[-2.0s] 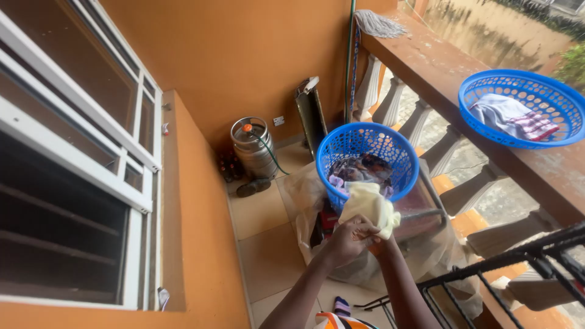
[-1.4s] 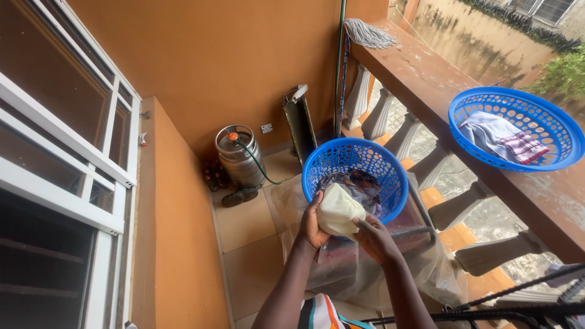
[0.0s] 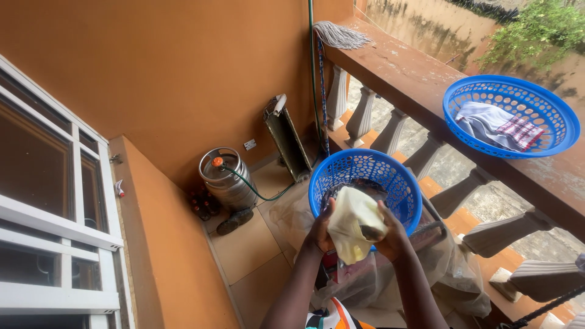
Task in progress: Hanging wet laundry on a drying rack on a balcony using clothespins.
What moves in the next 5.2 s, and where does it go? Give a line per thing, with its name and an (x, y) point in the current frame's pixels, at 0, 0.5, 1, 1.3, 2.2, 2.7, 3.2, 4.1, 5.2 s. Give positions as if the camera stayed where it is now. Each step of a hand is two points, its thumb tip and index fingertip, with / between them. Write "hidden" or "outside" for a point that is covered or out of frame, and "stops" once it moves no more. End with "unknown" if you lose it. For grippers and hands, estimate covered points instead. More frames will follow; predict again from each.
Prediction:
pale yellow cloth: (353, 224) (359, 225) (363, 195) (350, 213) stops
left hand: (329, 199)/(357, 202) (342, 198)/(360, 193) (354, 190)/(348, 185) (351, 193)/(352, 201) (404, 233)/(396, 209) (485, 303)/(486, 268) outside outside outside
right hand: (382, 203)/(365, 207) (385, 204)/(375, 203) (405, 184)/(406, 175) (402, 196)/(398, 189) (405, 239)/(397, 229) (464, 289)/(446, 266) outside outside unknown

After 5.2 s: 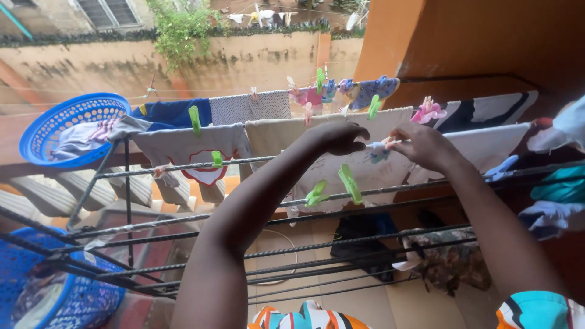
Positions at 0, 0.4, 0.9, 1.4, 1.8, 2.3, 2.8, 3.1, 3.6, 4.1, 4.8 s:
pale pink clothespin: (391, 143) (387, 143) (405, 130) (404, 169) (395, 188) (408, 189) stops
small light blue patterned baby mitten: (378, 151) (376, 156) (381, 155) (381, 152) (382, 153) (382, 153) (386, 120) (377, 126) (322, 169) (225, 254) outside
left hand: (363, 149)/(367, 140) (379, 150)/(376, 142) (377, 152)/(373, 146) (379, 150)/(373, 147) (378, 151)/(373, 148) (373, 144)/(378, 139) (384, 117)/(388, 94) (377, 117)/(385, 94) (316, 151)/(315, 131) (198, 250)/(199, 234) outside
right hand: (388, 150)/(393, 137) (388, 145)/(386, 136) (405, 135)/(404, 127) (411, 164)/(407, 162) (392, 186)/(393, 178) (405, 141)/(396, 146) (407, 150)/(408, 152) (413, 145)/(411, 144) (370, 185)/(366, 181) (290, 255)/(291, 252) outside

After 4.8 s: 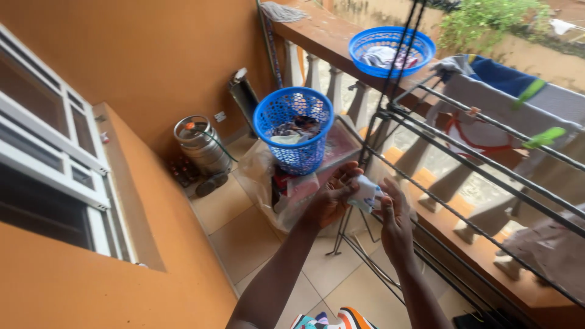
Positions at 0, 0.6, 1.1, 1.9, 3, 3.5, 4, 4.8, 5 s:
small light blue patterned baby mitten: (366, 193) (324, 168) (307, 127) (302, 132) (302, 132) hidden hidden hidden hidden
white baby garment with small red print: (553, 256) (553, 256) (553, 256) (553, 256) (553, 256) (553, 256) (553, 256) outside outside
left hand: (353, 183)/(355, 165) (302, 170)/(304, 166) (281, 140)/(285, 138) (295, 142)/(302, 140) (384, 200)/(385, 176) (581, 235)/outside outside outside outside
right hand: (386, 199)/(384, 182) (325, 163)/(323, 161) (315, 127)/(310, 130) (304, 142)/(295, 142) (388, 187)/(373, 170) (576, 242)/(548, 225) outside outside outside

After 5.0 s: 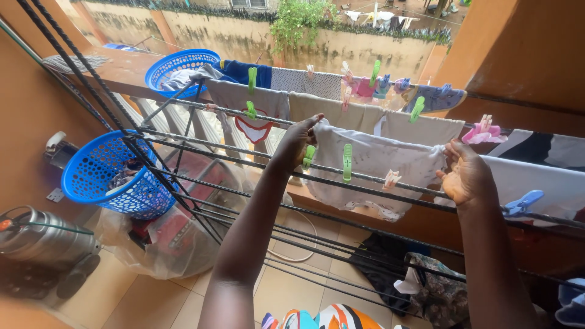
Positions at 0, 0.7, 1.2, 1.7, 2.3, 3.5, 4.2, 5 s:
white baby garment with small red print: (377, 174) (352, 122) (263, 121) (194, 183) (179, 280) (211, 266) (202, 279) (195, 269)
left hand: (314, 117)/(325, 117) (328, 99)/(331, 81) (237, 111)/(250, 100) (222, 217)/(220, 197) (179, 238)/(182, 231) (213, 278)/(206, 266) (130, 295)/(156, 303) (129, 299)/(131, 294)
right hand: (455, 142)/(446, 143) (404, 123)/(398, 97) (260, 138)/(259, 115) (198, 189)/(191, 174) (198, 254)/(195, 252) (169, 265)/(167, 266) (218, 228)/(201, 229) (211, 239)/(197, 241)

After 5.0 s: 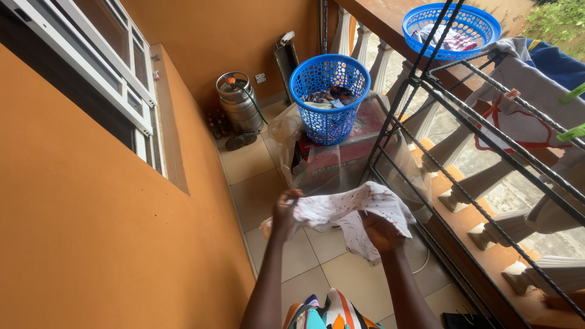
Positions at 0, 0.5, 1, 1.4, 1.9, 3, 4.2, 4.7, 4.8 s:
white baby garment with small red print: (352, 215) (350, 224) (335, 233) (348, 227) (333, 208) (308, 174) (306, 125) (326, 86) (312, 97)
left hand: (301, 196)/(300, 193) (340, 198)/(335, 198) (349, 220)/(348, 216) (305, 231)/(308, 210) (283, 182)/(289, 193) (288, 151)/(295, 148) (292, 97)/(293, 98) (301, 68)/(298, 75) (303, 73)/(299, 81)
right hand: (384, 204)/(369, 196) (366, 226)/(347, 215) (357, 223)/(358, 202) (388, 193)/(389, 194) (377, 181)/(380, 180) (328, 172)/(319, 178) (335, 100)/(313, 108) (335, 67)/(336, 74) (336, 75)/(339, 83)

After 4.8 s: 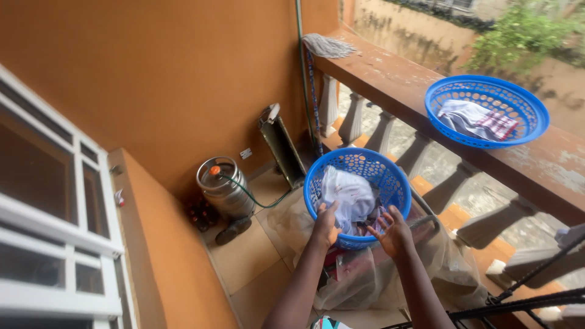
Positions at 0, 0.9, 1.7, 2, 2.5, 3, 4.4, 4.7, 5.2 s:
left hand: (337, 201)/(326, 201) (372, 203)/(385, 204) outside outside outside outside unknown
right hand: (391, 206)/(388, 205) (418, 228)/(398, 212) outside outside outside unknown

